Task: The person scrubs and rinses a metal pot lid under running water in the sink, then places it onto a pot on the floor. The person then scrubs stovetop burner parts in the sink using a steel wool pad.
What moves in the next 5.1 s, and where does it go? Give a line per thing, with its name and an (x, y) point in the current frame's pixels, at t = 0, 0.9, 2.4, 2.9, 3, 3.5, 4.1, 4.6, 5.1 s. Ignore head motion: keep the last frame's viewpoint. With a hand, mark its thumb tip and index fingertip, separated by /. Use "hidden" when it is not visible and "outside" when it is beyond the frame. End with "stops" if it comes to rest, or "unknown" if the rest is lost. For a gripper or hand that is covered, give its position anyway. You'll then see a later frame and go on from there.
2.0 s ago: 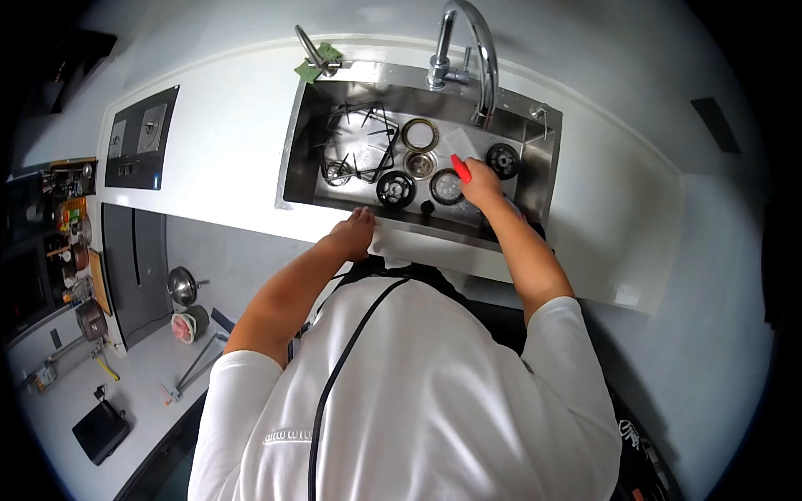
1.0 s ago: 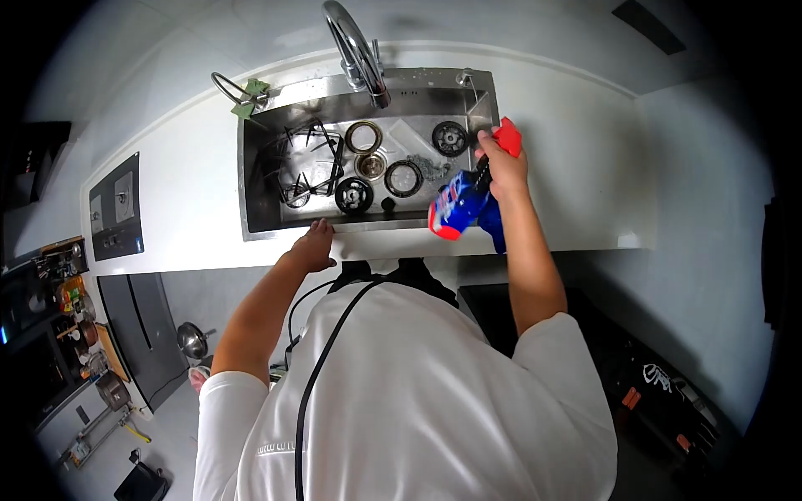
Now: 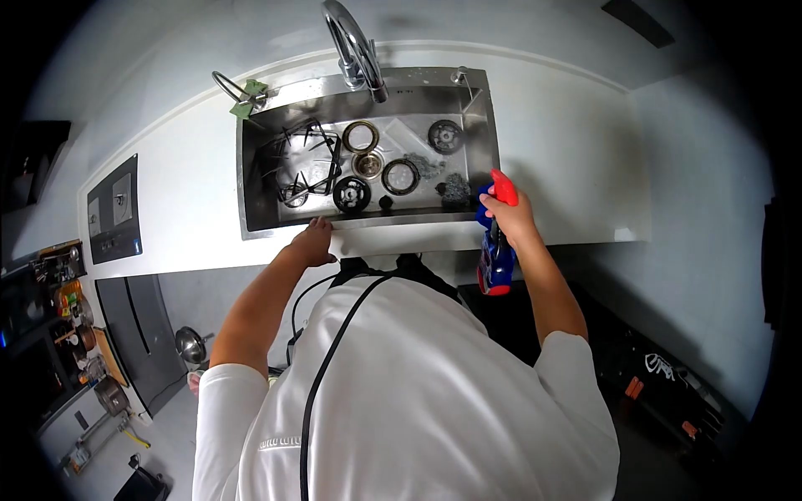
blue spray bottle with red trigger: (497, 243) (561, 171) stops
small frayed steel wool piece: (427, 165) (427, 165) (427, 165) (427, 165) (427, 165) (427, 165) (433, 157) (421, 158) (305, 192)
left hand: (332, 262)/(327, 222) (333, 263)/(327, 221) (333, 250)/(328, 222) (348, 218)/(341, 212) (364, 205)/(357, 196) (397, 192)/(387, 196) (401, 189)/(394, 191) (377, 183)/(379, 185) (261, 214)/(299, 207)
right hand: (480, 196)/(489, 188) (582, 145)/(595, 140) (452, 200)/(456, 188) (452, 193)/(458, 177) (449, 190)/(455, 175) (436, 170)/(434, 163) (443, 156)/(443, 156) (429, 165)/(428, 157) (317, 200)/(310, 186)

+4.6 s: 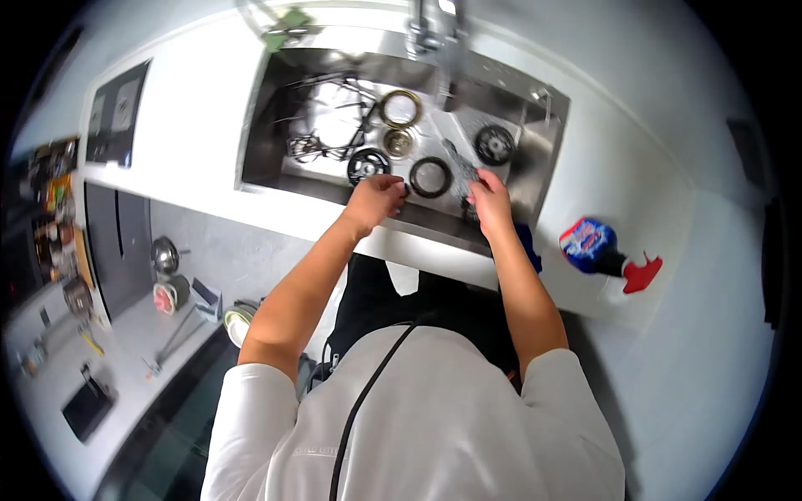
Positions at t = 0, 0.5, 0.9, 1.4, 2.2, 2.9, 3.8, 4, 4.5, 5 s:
small frayed steel wool piece: (462, 168) (310, 180) (150, 250) (130, 323) hidden hidden hidden hidden hidden hidden
left hand: (402, 184)/(403, 182) (254, 184)/(301, 189) (144, 309)/(160, 293) (137, 354)/(141, 337) (125, 356)/(125, 342) (100, 301)/(113, 289) (345, 189)/(369, 203) (356, 185)/(376, 199) (416, 168)/(414, 169) (481, 136)/(478, 128)
right hand: (469, 181)/(470, 170) (323, 198)/(319, 175) (152, 262)/(150, 250) (127, 322)/(127, 319) (144, 300)/(147, 297) (197, 270)/(201, 260) (475, 194)/(490, 186) (469, 211)/(475, 201) (468, 219)/(478, 209) (470, 220)/(481, 206)

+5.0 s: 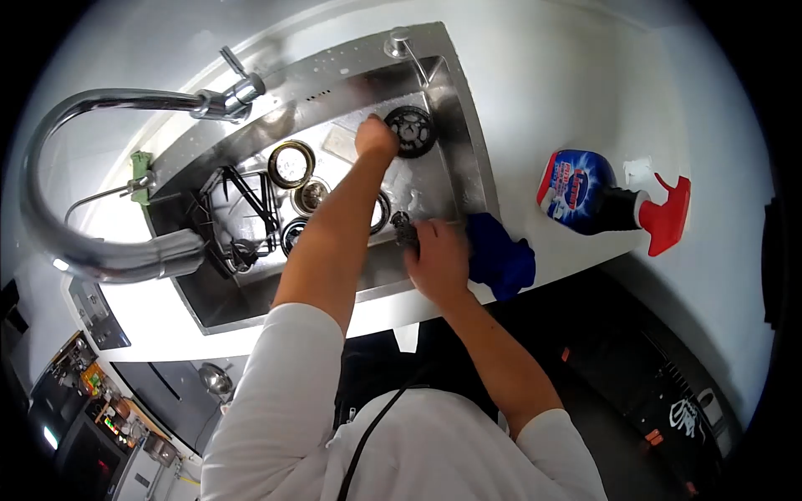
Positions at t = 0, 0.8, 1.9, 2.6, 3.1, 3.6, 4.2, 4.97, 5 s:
thick steel wool pad: (407, 234) (440, 219) (282, 263) (289, 266) (297, 268) (286, 296) (234, 300) (269, 335) (279, 333)
round black burner head: (409, 132) (346, 194) (270, 286) (288, 278) (277, 287) (277, 292) (269, 268) (255, 248) (258, 252)
left hand: (385, 133)/(378, 126) (304, 188)/(329, 170) (196, 250)/(266, 241) (213, 230)/(279, 236) (205, 244)/(271, 240) (197, 253)/(264, 236) (224, 230)/(269, 221) (197, 237)/(239, 208) (196, 237)/(238, 210)
right hand: (414, 250)/(417, 226) (437, 213)/(450, 188) (296, 261)/(268, 247) (311, 264)/(291, 247) (305, 260)/(285, 238) (276, 295)/(281, 259) (247, 301)/(234, 281) (294, 331)/(269, 326) (301, 328)/(275, 324)

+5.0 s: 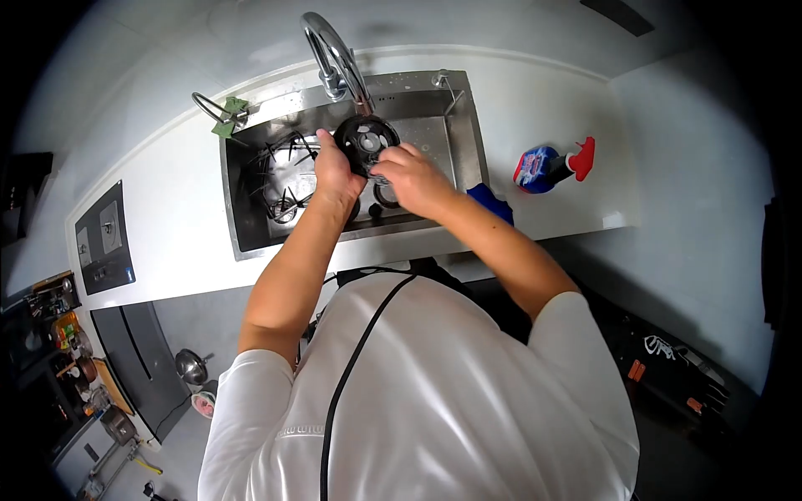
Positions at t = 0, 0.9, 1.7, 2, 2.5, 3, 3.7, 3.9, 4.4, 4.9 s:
thick steel wool pad: (380, 175) (392, 177) (424, 148) (381, 179) (401, 171) (399, 174) (399, 169) (382, 180) (389, 176) (404, 179)
round black burner head: (368, 144) (377, 148) (371, 139) (373, 137) (376, 149) (376, 150) (381, 143) (380, 144) (376, 148) (378, 161)
left hand: (324, 131)/(358, 125) (334, 131)/(369, 127) (331, 118)/(367, 114) (332, 118)/(359, 115) (341, 121)/(363, 122) (346, 119)/(367, 122) (343, 128)/(367, 128) (338, 128)/(361, 126) (340, 127)/(360, 129) (346, 131)/(366, 137)
right hand: (391, 178)/(377, 172) (411, 178)/(393, 174) (415, 147)/(414, 126) (396, 182)/(379, 170) (415, 176)/(397, 171) (414, 184)/(401, 181) (412, 178)/(400, 169) (395, 191)/(380, 181) (403, 185)/(390, 176) (420, 181)/(403, 176)

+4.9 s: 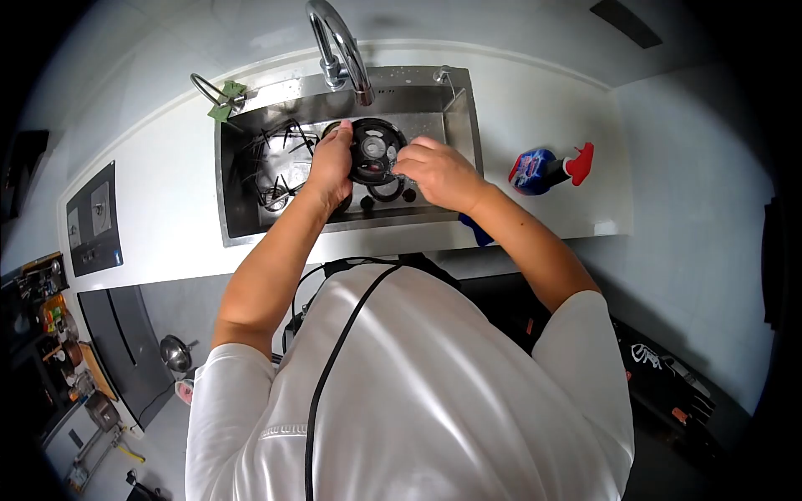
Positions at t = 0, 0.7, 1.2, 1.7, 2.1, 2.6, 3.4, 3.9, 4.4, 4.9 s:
thick steel wool pad: (400, 172) (389, 171) (387, 180) (372, 183) (382, 177) (394, 161) (406, 154) (432, 140) (420, 131) (381, 147)
round black burner head: (375, 152) (374, 145) (372, 148) (376, 135) (372, 141) (372, 140) (377, 157) (359, 139) (369, 138) (370, 144)
left hand: (345, 120)/(363, 127) (336, 126)/(362, 128) (338, 124)/(362, 129) (341, 120)/(367, 120) (338, 118)/(363, 122) (349, 107)/(365, 121) (362, 120)/(373, 132) (334, 107)/(351, 120) (335, 108)/(363, 116) (337, 116)/(368, 128)
right hand: (416, 174)/(399, 169) (404, 185)/(389, 175) (402, 186)/(387, 182) (379, 186)/(370, 174) (397, 184)/(382, 177) (412, 168)/(394, 163) (425, 159)/(407, 158) (425, 120)/(428, 112) (409, 107)/(414, 107) (385, 148)/(381, 133)

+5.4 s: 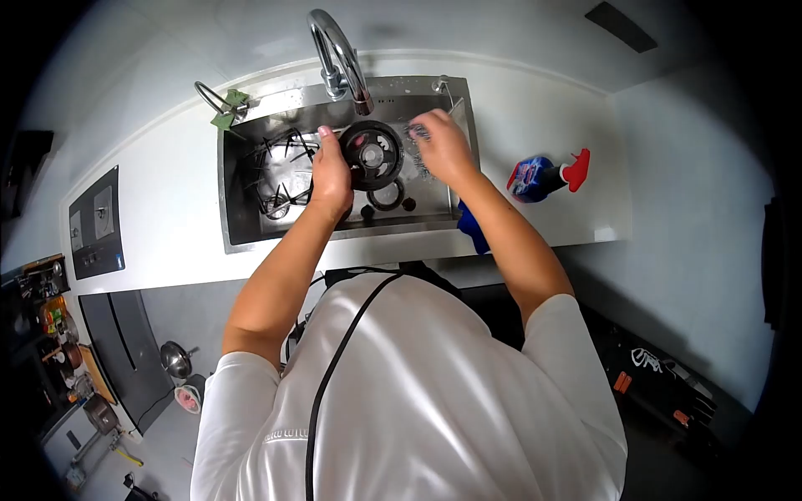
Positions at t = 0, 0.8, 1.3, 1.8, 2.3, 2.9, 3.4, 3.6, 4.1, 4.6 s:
thick steel wool pad: (419, 147) (377, 148) (410, 146) (379, 183) (391, 183) (396, 190) (386, 185) (403, 162) (400, 158) (398, 171)
round black burner head: (371, 155) (369, 155) (362, 162) (368, 155) (366, 160) (366, 162) (358, 148) (356, 146) (360, 146) (371, 159)
left hand: (320, 126)/(359, 134) (339, 125)/(352, 135) (321, 138)/(339, 139) (342, 137)/(351, 143) (342, 136)/(348, 143) (326, 135)/(344, 145) (307, 126)/(338, 126) (306, 124)/(338, 124) (317, 126)/(343, 134) (352, 136)/(356, 155)
right hand: (417, 134)/(414, 121) (382, 155)/(376, 142) (397, 133)/(406, 123) (376, 166)/(371, 156) (376, 166)/(372, 161) (389, 167)/(390, 156) (391, 189)/(382, 168) (398, 163)/(400, 145) (389, 142)/(393, 137) (391, 158)/(400, 148)

